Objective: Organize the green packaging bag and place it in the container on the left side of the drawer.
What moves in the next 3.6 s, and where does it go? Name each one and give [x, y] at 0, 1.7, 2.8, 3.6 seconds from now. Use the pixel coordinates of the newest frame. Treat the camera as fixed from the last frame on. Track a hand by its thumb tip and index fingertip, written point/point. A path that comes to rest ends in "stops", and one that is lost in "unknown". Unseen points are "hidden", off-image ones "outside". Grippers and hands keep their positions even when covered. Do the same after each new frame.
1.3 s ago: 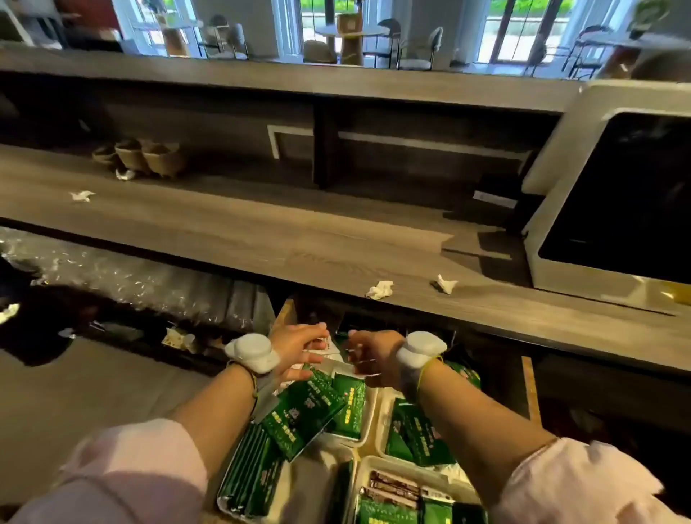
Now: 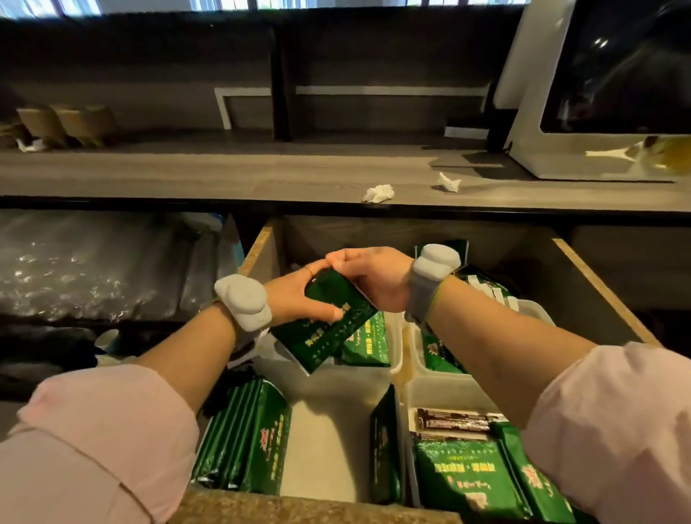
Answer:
bunch of green packets: [324, 321] [337, 296] [403, 322] [360, 318]
green packet: [441, 351] [441, 351] [441, 351] [420, 298]
left hand: [340, 316]/[339, 262] [326, 253]/[344, 273] [429, 286]/[432, 304] [383, 290]/[386, 308]
right hand: [331, 268]/[320, 265] [350, 272]/[361, 293] [406, 274]/[412, 310] [430, 297]/[433, 288]

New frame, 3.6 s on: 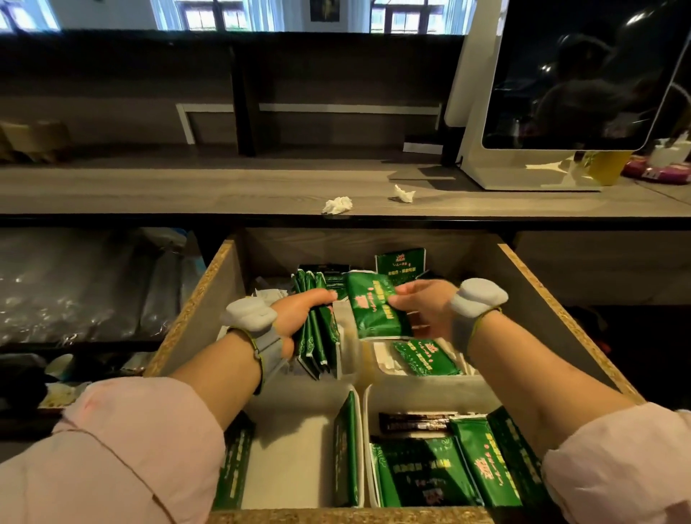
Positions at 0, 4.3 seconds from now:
bunch of green packets: [315, 324] [385, 375]
green packet: [487, 462] [512, 451]
left hand: [340, 296]/[343, 314] [403, 330]/[405, 327]
right hand: [384, 301]/[387, 293] [448, 415]/[447, 410]

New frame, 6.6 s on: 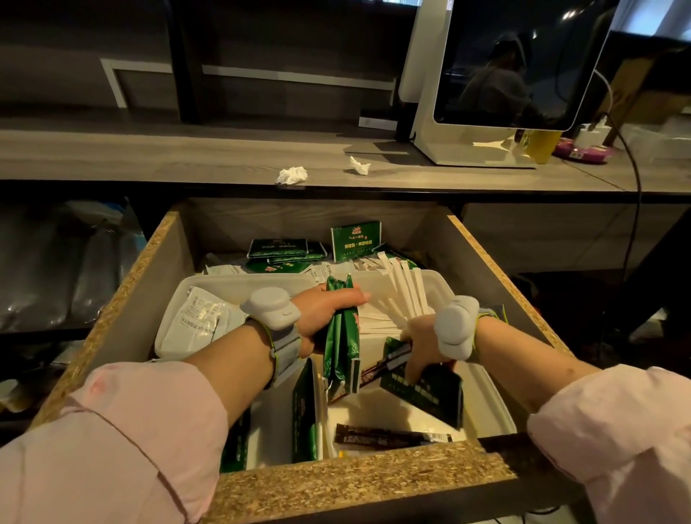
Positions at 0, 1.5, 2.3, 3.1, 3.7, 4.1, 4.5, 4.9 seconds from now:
bunch of green packets: [341, 340] [279, 404] [271, 420] stops
bunch of green packets: [284, 250] [284, 250] [284, 250] [267, 233] [233, 274] [228, 283] [220, 275] [251, 282]
green packet: [279, 266] [279, 266] [279, 266] [279, 266] [279, 266] [265, 263] [256, 239] [253, 267]
left hand: [378, 297]/[368, 297] [256, 325]/[258, 330] [276, 272]/[290, 261] [249, 267]/[252, 258] [242, 255]/[250, 262] [238, 256]/[237, 266] [232, 240]/[231, 254] [255, 265]/[261, 262]
right hand: [407, 381]/[413, 364] [283, 374]/[283, 381] [313, 264]/[299, 263] [281, 245]/[288, 244] [258, 246]/[269, 270] [283, 255]/[292, 247] [270, 226]/[271, 233] [275, 253]/[278, 254]

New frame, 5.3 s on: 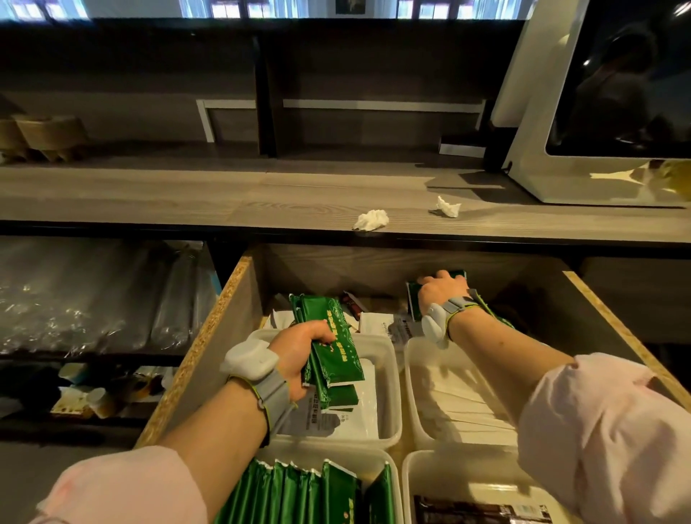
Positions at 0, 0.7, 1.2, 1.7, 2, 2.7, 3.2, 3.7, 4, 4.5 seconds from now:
bunch of green packets: [325, 351] [321, 340] [351, 357] [344, 356] [327, 330] [358, 394] [403, 408] [355, 489] outside outside
green packet: [432, 293] [338, 329] [362, 352] [356, 351] hidden hidden hidden hidden hidden hidden
green packet: [492, 313] [492, 313] [467, 298] [437, 281] [370, 301] [372, 386] hidden hidden hidden hidden
left hand: [334, 342]/[345, 341] [342, 301]/[358, 314] [356, 320]/[373, 337] [353, 321]/[366, 339] [337, 293]/[349, 308] [344, 299]/[389, 335] [365, 489]/[375, 488] outside outside [349, 491]/[310, 517]
right hand: [421, 308]/[420, 298] [356, 319]/[349, 312] [443, 319]/[449, 320] [435, 284]/[451, 309] [391, 260]/[376, 262] [326, 358]/[325, 346] [378, 372]/[383, 401] [319, 457]/[323, 459] [320, 469]/[337, 456] [329, 454]/[341, 446]

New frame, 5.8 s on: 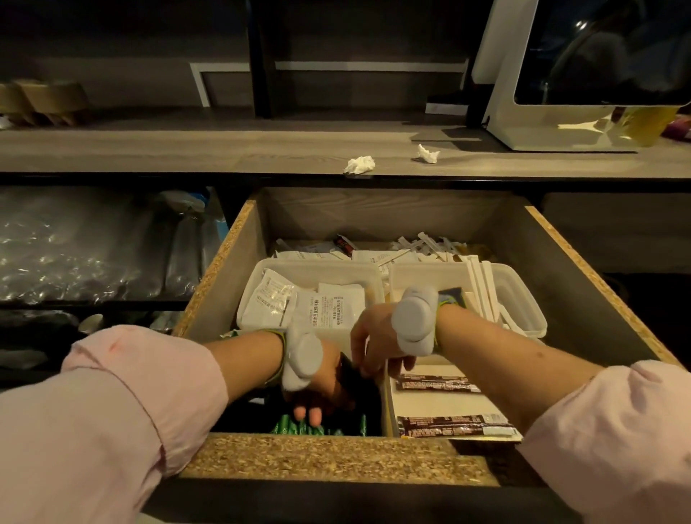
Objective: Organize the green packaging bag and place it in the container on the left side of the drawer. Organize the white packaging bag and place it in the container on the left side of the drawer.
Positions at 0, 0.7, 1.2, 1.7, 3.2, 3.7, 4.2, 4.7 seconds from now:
white packet: [269, 299] [279, 295] [285, 293] [280, 277] [290, 299] [288, 306] stops
white packet: [337, 307] [337, 307] [316, 275] [322, 291] [316, 301] [316, 305] [326, 309] [326, 309]
white packet: hidden hidden hidden [374, 254] [374, 254] [374, 254] [362, 254] [356, 249]
left hand: [353, 405]/[336, 414] [347, 313]/[347, 323] [289, 276]/[287, 265] [314, 294]/[310, 297] [286, 293]/[274, 291] [280, 280]/[291, 280] [328, 261]/[341, 259] [308, 263]/[318, 256]
right hand: [365, 378]/[361, 374] [361, 284]/[352, 283] [337, 287]/[341, 283] [337, 287]/[341, 285] [334, 299]/[339, 300] [333, 315]/[335, 313] [376, 258]/[372, 257] [362, 242]/[361, 248]

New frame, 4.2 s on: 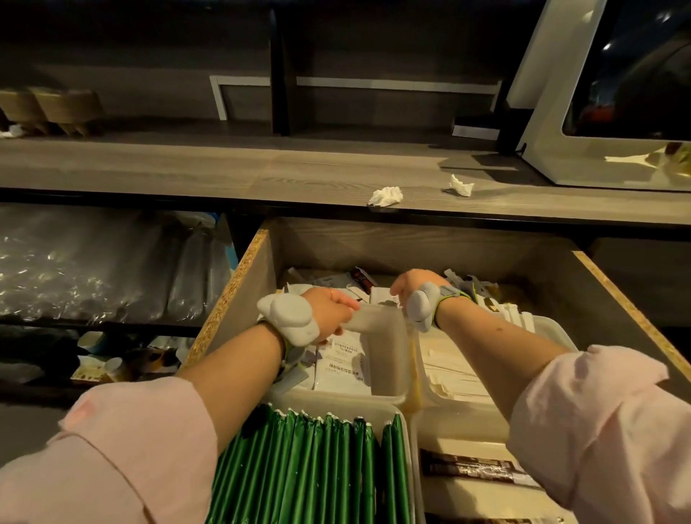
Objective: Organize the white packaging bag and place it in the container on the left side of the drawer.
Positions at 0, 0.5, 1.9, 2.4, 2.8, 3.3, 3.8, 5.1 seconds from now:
white packet: [384, 296] [378, 289] [269, 245] [267, 252] [274, 254] [266, 251] [259, 243] [315, 315]
white packet: [320, 294] [320, 294] [322, 251] [313, 281] [315, 272] [319, 258] [283, 261] [348, 305]
left hand: [347, 308]/[361, 305] [324, 307]/[335, 297] [267, 248]/[257, 247] [266, 255]/[252, 250] [273, 257]/[262, 247] [280, 245]/[268, 240] [272, 247]/[252, 231] [327, 285]/[334, 298]
right hand: [400, 301]/[394, 297] [384, 281]/[382, 285] [320, 264]/[327, 248] [325, 287]/[331, 269] [316, 283]/[319, 286] [330, 255]/[322, 256] [322, 293]/[322, 288] [364, 306]/[375, 322]

